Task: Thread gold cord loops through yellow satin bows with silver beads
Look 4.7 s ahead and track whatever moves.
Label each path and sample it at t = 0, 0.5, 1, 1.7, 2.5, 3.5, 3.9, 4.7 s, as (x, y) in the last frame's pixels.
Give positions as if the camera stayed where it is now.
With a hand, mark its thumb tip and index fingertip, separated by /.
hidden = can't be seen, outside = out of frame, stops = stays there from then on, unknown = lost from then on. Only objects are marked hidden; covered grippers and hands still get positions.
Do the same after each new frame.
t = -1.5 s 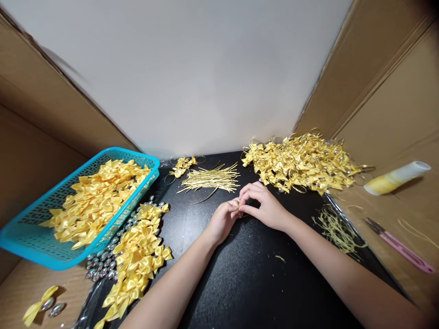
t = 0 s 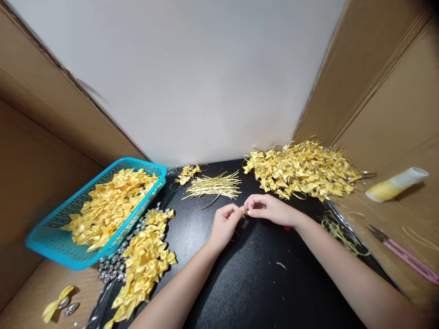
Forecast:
gold cord: (245, 213) (247, 227) (247, 245) (242, 250) (246, 246) (251, 248) stops
left hand: (245, 207)/(243, 220) (247, 224)/(248, 229) (247, 244)/(246, 244) (252, 252)/(250, 249) (248, 247)/(246, 245) (250, 248)/(249, 261) stops
right hand: (246, 214)/(252, 216) (250, 226)/(256, 230) (253, 247)/(256, 251) (254, 250)/(258, 254) (255, 246)/(261, 252) (258, 250)/(261, 254) (249, 264)/(248, 242) (258, 252)/(257, 246)

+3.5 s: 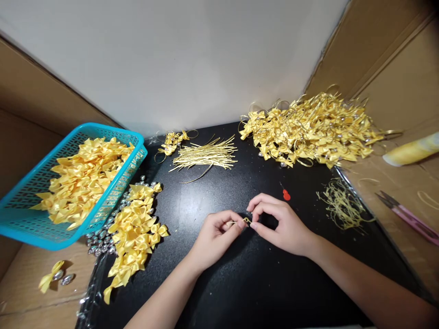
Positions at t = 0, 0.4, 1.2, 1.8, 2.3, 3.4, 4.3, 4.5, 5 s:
left hand: (246, 222)/(243, 233) (247, 223)/(244, 234) (247, 222)/(245, 232) (246, 221)/(247, 230) (246, 222)/(247, 232) (243, 218)/(242, 230) (247, 224)/(250, 214) (246, 220)/(247, 227) (246, 222)/(242, 233)
right hand: (254, 222)/(257, 227) (243, 236)/(243, 216) (254, 224)/(253, 220) (251, 224)/(249, 222) (260, 224)/(252, 221) (260, 218)/(255, 219) stops

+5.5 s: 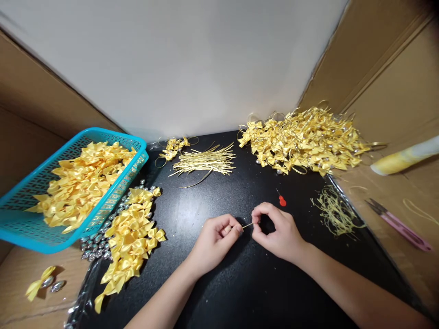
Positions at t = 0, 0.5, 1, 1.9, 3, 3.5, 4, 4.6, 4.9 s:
gold cord: (246, 226) (249, 228) (245, 233) (247, 224) (264, 258) (239, 319) (241, 324) (241, 320) (240, 317)
pink thread snips: (398, 225) (398, 225) (398, 225) (398, 225) (397, 225) outside outside stops
left hand: (244, 225)/(237, 238) (244, 231)/(240, 234) (251, 232)/(249, 230) (252, 232)/(245, 231) (267, 268)/(261, 263) (276, 322)/(270, 312) (279, 328)/(272, 311) (277, 323)/(271, 308) (276, 320)/(270, 308)
right hand: (260, 221)/(254, 217) (259, 221)/(256, 218) (251, 225)/(247, 225) (252, 228)/(245, 226) (385, 211)/(378, 213) (315, 315)/(293, 300) (294, 323)/(288, 320) (293, 318)/(289, 318) (291, 317)/(289, 318)

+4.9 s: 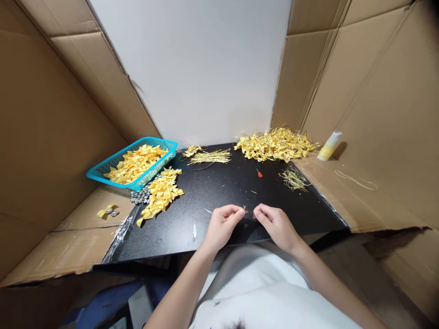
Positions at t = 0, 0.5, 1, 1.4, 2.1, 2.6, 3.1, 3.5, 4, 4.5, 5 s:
gold cord: (226, 216) (227, 217) (202, 185) (202, 173) (229, 179) (249, 178) (245, 190) (256, 189) (255, 190) (247, 194) (246, 195)
pink thread snips: (255, 214) (261, 212) (332, 187) (338, 189) stops
left hand: (245, 210)/(245, 217) (247, 210)/(246, 218) (212, 167)/(211, 169) (210, 159)/(210, 161) (242, 151)/(242, 155) (262, 213)/(263, 217) (251, 231)/(256, 222) (178, 197)/(174, 199) (181, 187)/(175, 196) (237, 180)/(237, 180) (239, 187)/(231, 184)
right hand: (255, 211)/(257, 223) (261, 207)/(258, 217) (327, 186)/(329, 188) (291, 196)/(289, 190) (236, 184)/(228, 189) (245, 172)/(245, 171) (237, 165)/(238, 168) (252, 160)/(255, 162) (251, 169)/(252, 171) (238, 182)/(240, 186) (238, 180)/(240, 183)

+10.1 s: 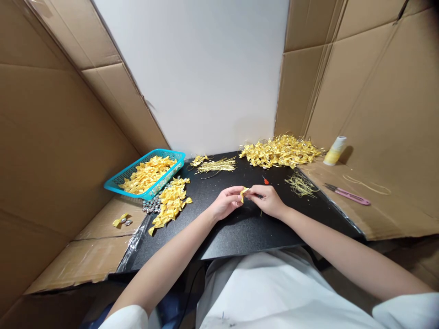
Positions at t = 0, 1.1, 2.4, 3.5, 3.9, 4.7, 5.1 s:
gold cord: (260, 207) (260, 209) (269, 178) (249, 192) (250, 192) (244, 191) (245, 193)
yellow satin bow: (244, 193) (242, 194) (247, 197) (232, 194) (232, 194) hidden hidden
left hand: (243, 198)/(243, 190) (245, 195)/(244, 185) (249, 201)/(251, 190) (196, 183)/(193, 182) (194, 182)/(192, 183) (238, 184)/(238, 179) (241, 187)/(241, 186)
right hand: (247, 195)/(244, 199) (245, 191)/(243, 191) (287, 155)/(292, 159) (260, 178)/(260, 175) (259, 179)/(259, 176) (244, 196)/(246, 193) (243, 196)/(245, 196)

